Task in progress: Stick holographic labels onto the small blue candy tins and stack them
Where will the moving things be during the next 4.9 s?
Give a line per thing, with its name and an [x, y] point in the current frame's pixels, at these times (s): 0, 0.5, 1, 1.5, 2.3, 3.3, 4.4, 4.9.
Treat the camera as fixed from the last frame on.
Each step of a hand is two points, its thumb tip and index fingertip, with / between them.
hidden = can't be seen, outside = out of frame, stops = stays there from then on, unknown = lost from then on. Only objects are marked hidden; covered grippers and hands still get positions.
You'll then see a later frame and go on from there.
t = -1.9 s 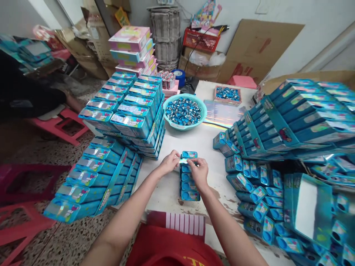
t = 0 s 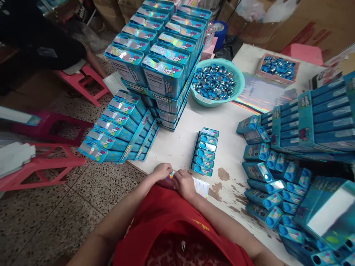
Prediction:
holographic label: [172, 174] [192, 159] [206, 137] stops
holographic label: hidden hidden hidden hidden [168, 174] [205, 144] stops
holographic label: hidden hidden hidden hidden hidden hidden [164, 174] [182, 165]
left hand: [171, 170]/[172, 173] [191, 159]/[190, 161] [200, 134]/[201, 132] [184, 156]/[184, 155] [168, 170]/[168, 172] [199, 140]/[201, 138] [163, 169]/[164, 172] [166, 166]/[167, 166]
right hand: [174, 179]/[172, 181] [199, 156]/[198, 160] [212, 136]/[212, 138] [214, 148]/[216, 144] [171, 175]/[171, 176] [210, 144]/[211, 146] [168, 180]/[164, 173] [169, 178]/[169, 180]

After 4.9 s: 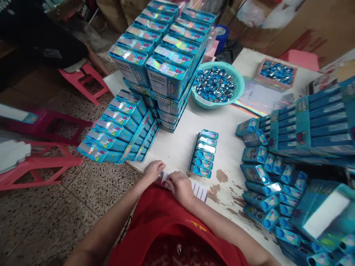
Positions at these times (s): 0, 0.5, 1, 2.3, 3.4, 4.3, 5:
holographic label sheet: [186, 188] [187, 187] [187, 187] [184, 185] [186, 185] [186, 185] [175, 201]
holographic label: [181, 165] [202, 155] stops
holographic label: hidden hidden hidden [159, 175] [201, 161] stops
left hand: [165, 166]/[166, 167] [198, 153]/[199, 152] [197, 153]/[195, 151] [161, 169]/[160, 171] [198, 157]/[194, 161] [174, 160]/[173, 156] [158, 175]/[154, 179]
right hand: [169, 179]/[168, 181] [209, 154]/[208, 156] [210, 151]/[215, 153] [160, 179]/[159, 181] [208, 160]/[206, 162] [219, 177]/[221, 173] [195, 207]/[199, 199]

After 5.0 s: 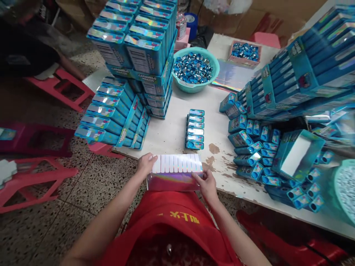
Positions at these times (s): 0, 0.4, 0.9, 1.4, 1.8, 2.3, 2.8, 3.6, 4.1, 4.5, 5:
holographic label sheet: [175, 171] [171, 197] [178, 209] [182, 210] [180, 201] [191, 182] [192, 166] stops
left hand: [156, 157]/[153, 162] [177, 199]/[176, 174] [181, 198]/[178, 193] [176, 192]/[174, 193] [167, 177]/[166, 179] [171, 171]/[171, 175] [202, 165]/[202, 161] [205, 162]/[203, 166] [205, 162]/[203, 166] [204, 161]/[203, 165] [206, 149]/[205, 151]
right hand: [193, 173]/[196, 169] [181, 193]/[182, 186] [190, 200]/[196, 185] [194, 197]/[194, 197] [206, 187]/[205, 186] [214, 177]/[211, 178] [211, 163]/[210, 162] [210, 171]/[208, 165] [210, 169]/[206, 163] [213, 171]/[212, 173] [212, 145]/[212, 150]

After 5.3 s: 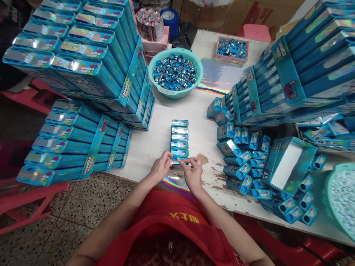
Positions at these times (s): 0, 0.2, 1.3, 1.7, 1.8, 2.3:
display tray filled with blue candy tins: [179, 142] [179, 142] [179, 142] [177, 147] [176, 150] outside
holographic label: [179, 137] [179, 137] [179, 137] [177, 140] [175, 143] hidden
holographic label: [178, 144] [178, 144] [178, 144] [176, 148] [174, 151] hidden
holographic label: [178, 152] [178, 152] [178, 152] [175, 156] [173, 159] hidden
holographic label: [176, 160] [175, 161] [177, 160] [174, 164] [172, 168] hidden
left hand: [171, 159]/[173, 158] [169, 158]/[171, 156] [166, 153]/[164, 146] [172, 143]/[175, 137] [169, 146]/[174, 141] outside
right hand: [181, 160]/[182, 162] [180, 159]/[181, 161] [191, 153]/[193, 150] [182, 141]/[179, 137] unknown

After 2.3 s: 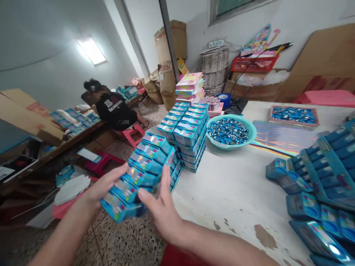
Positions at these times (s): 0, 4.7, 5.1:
display tray filled with blue candy tins: [139, 177] [156, 151] [156, 151]
left hand: [136, 167]/[146, 166] [171, 190]/[165, 183] [170, 192]/[165, 185]
right hand: [138, 184]/[163, 161] [248, 212]/[245, 211] [228, 209]/[227, 209]

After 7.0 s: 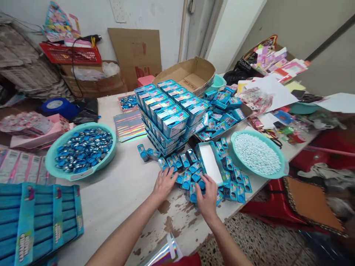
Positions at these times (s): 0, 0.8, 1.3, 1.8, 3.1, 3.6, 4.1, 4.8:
empty blue display tray with white bottom: [211, 163] [176, 208] [198, 184] [215, 170] stops
empty blue display tray with white bottom: hidden [165, 213] [135, 221] [123, 220] [128, 211] stops
bunch of small blue candy tins: hidden [181, 180] [181, 180] [181, 180] [184, 187] [184, 187] [182, 189] [164, 198]
left hand: [170, 180]/[177, 173] [170, 212]/[176, 194] [134, 209]/[135, 206] [116, 212]/[110, 205] [165, 192]/[172, 183] [181, 184]/[191, 186] [174, 192]/[181, 190] [159, 203]/[166, 190]
right hand: [198, 182]/[201, 174] [181, 203]/[180, 204] [197, 186]/[196, 186] [208, 186]/[212, 180] [192, 195]/[194, 186] [192, 196]/[191, 189] [180, 179]/[187, 179] [166, 189]/[164, 178]

